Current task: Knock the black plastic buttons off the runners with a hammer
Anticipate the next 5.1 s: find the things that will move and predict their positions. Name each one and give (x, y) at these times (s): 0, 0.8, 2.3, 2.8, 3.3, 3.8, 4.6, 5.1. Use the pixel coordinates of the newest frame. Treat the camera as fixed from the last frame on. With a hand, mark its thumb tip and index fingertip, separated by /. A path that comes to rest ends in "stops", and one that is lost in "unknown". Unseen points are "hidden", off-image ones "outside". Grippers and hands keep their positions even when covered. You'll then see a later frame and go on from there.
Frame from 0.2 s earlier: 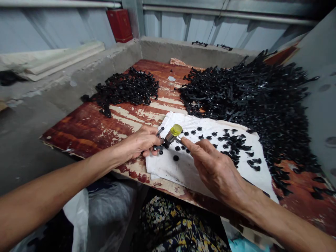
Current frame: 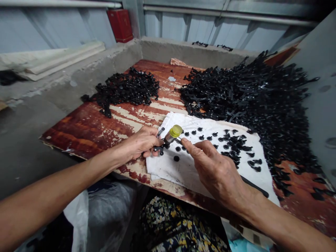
small mallet with yellow and black faces: (179, 140) (176, 141) (203, 157) (186, 151) (219, 165) (222, 167) stops
black branched plastic runner: (159, 143) (158, 143) (165, 153) (164, 165) (159, 159) stops
left hand: (159, 145)/(163, 143) (162, 145)/(161, 144) (175, 150)/(171, 146) (173, 157)/(175, 157) (169, 153)/(168, 152) (170, 153)/(167, 152) (170, 151)/(169, 152) (170, 152)/(170, 153)
right hand: (202, 159)/(182, 141) (201, 161)/(178, 140) (203, 169)/(196, 158) (184, 160)/(185, 161) (220, 177)/(218, 175) (223, 178)/(218, 174) stops

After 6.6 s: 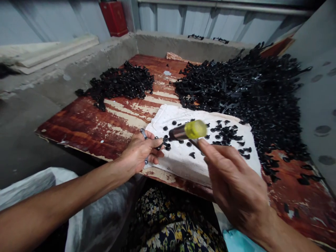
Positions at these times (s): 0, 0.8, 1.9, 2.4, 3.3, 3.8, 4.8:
small mallet with yellow and black faces: (195, 142) (189, 144) (205, 152) (205, 152) (205, 152) (205, 152) (200, 146)
black branched plastic runner: (149, 146) (149, 145) (163, 149) stops
left hand: (161, 141)/(153, 135) (161, 141)/(154, 136) (168, 139)/(158, 148) (170, 140)/(159, 148) (169, 140)/(158, 147) (169, 140)/(159, 147) (165, 139)/(157, 145)
right hand: (208, 162)/(197, 137) (203, 162)/(185, 146) (214, 162)/(203, 151) (215, 163)/(203, 150) (216, 163)/(202, 149) (214, 163)/(202, 150) (212, 158)/(199, 143)

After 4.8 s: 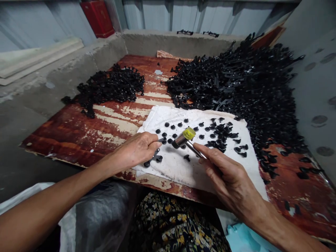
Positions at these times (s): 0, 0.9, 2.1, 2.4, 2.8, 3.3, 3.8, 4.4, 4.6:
small mallet with yellow and black faces: (194, 149) (178, 130) (172, 136) (173, 135) (175, 135) (180, 133) (182, 132) (182, 135) (175, 136)
black branched plastic runner: (154, 154) (155, 152) (148, 149) (148, 149) (148, 150) (149, 151) (148, 152) (159, 146) (154, 148)
left hand: (158, 144)/(149, 151) (159, 143)/(151, 151) (156, 143)/(148, 148) (156, 143)/(148, 148) (156, 143)/(147, 147) (156, 143)/(149, 149) (159, 145)/(152, 153) (159, 141)/(152, 154) (160, 142)/(156, 153)
right hand: (207, 162)/(192, 146) (200, 152)/(181, 130) (198, 153)/(177, 135) (200, 153)/(178, 134) (199, 153)/(178, 134) (198, 151)/(178, 132) (185, 144)/(176, 132) (174, 143)/(179, 148) (171, 146)/(178, 150)

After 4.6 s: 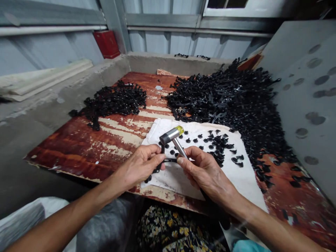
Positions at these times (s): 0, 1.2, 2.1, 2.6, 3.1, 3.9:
small mallet with yellow and black faces: (180, 148) (197, 153) (179, 137) (174, 126) (168, 135) (209, 136)
black branched plastic runner: (160, 160) (156, 151) (154, 150) (154, 150) (154, 150) (141, 132)
left hand: (166, 154)/(162, 164) (160, 149)/(154, 153) (160, 149)/(147, 153) (158, 148)/(147, 153) (159, 149)/(147, 153) (147, 129)/(146, 128)
right hand: (177, 157)/(182, 162) (195, 159)/(200, 167) (189, 147)/(176, 134) (188, 142)/(171, 126) (188, 146)/(171, 134) (211, 141)/(205, 136)

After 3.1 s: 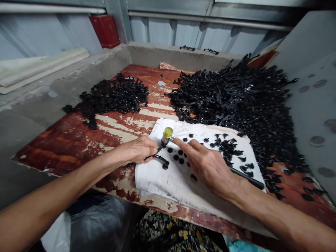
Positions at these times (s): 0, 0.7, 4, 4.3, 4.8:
small mallet with yellow and black faces: (173, 140) (221, 145) (265, 175) (267, 177) (263, 175)
black branched plastic runner: (156, 155) (143, 134) hidden hidden hidden
black branched plastic runner: hidden hidden (201, 106) (194, 135) (159, 154)
left hand: (162, 154)/(148, 159) (149, 131)/(148, 131) (213, 99)/(209, 96) (214, 130)/(198, 114) (179, 148)/(165, 134)
right hand: (195, 154)/(177, 139) (225, 153)/(215, 143) (276, 184)/(251, 172) (277, 185)/(252, 172) (268, 185)/(253, 174)

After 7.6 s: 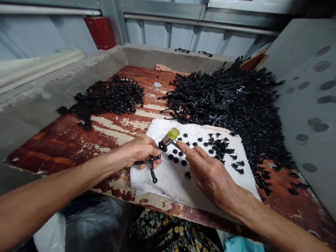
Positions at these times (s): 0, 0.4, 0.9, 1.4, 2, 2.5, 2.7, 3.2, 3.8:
small mallet with yellow and black faces: (175, 142) (184, 137) (177, 142) (178, 140) (174, 143) (175, 143) (174, 143) (180, 142) (188, 150)
black branched plastic runner: (151, 160) (150, 160) (149, 159) (147, 154) (146, 154) (146, 155) (146, 154) (155, 168) (157, 174)
left hand: (163, 154)/(161, 152) (162, 154)/(159, 153) (160, 152)/(159, 153) (161, 154)/(157, 151) (159, 153)/(157, 151) (161, 154)/(157, 152) (161, 154)/(157, 152) (173, 167)/(166, 164) (176, 170)/(166, 168)
right hand: (196, 163)/(177, 141) (199, 160)/(183, 136) (198, 160)/(180, 142) (198, 160)/(181, 142) (197, 161)/(179, 142) (197, 159)/(180, 141) (197, 161)/(178, 142) (177, 151)/(178, 152) (176, 159)/(183, 163)

